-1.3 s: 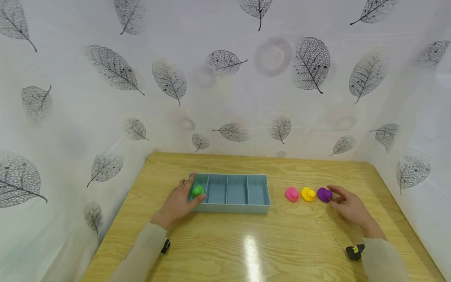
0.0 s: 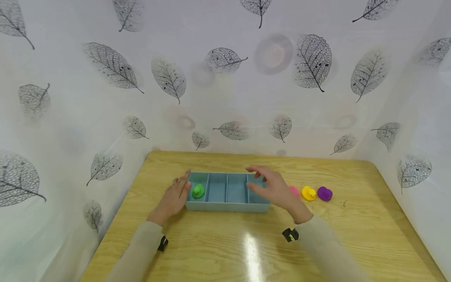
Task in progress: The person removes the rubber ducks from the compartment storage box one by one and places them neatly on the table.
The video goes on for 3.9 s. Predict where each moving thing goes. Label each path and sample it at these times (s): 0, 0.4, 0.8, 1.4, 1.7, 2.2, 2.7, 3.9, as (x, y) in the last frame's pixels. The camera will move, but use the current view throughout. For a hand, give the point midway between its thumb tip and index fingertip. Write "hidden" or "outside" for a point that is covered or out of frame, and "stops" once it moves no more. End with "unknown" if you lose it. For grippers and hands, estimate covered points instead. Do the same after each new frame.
right hand: (247, 178) (218, 182) (205, 184) (196, 187) stops

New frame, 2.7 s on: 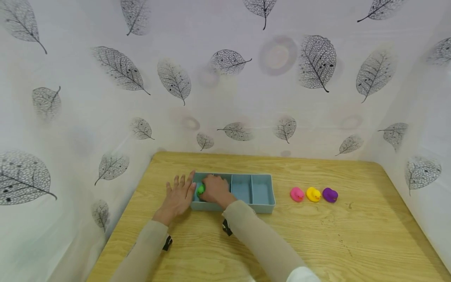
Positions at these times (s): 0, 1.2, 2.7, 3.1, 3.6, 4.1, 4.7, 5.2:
green rubber duck: (202, 189) (202, 188) (221, 175) (233, 176) (252, 177) (277, 178) (308, 179) (331, 182)
right hand: (202, 190) (200, 191) (218, 176) (229, 176) (250, 177) (275, 177) (305, 178) (330, 181)

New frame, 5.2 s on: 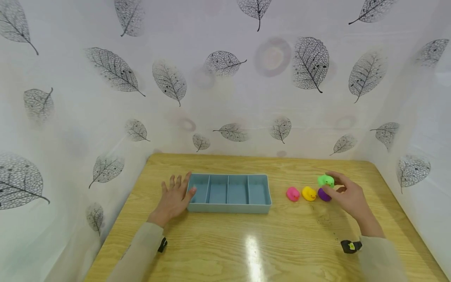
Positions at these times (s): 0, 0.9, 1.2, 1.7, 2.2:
green rubber duck: (326, 181) (344, 189) (343, 191) stops
right hand: (325, 180) (343, 187) (342, 190) stops

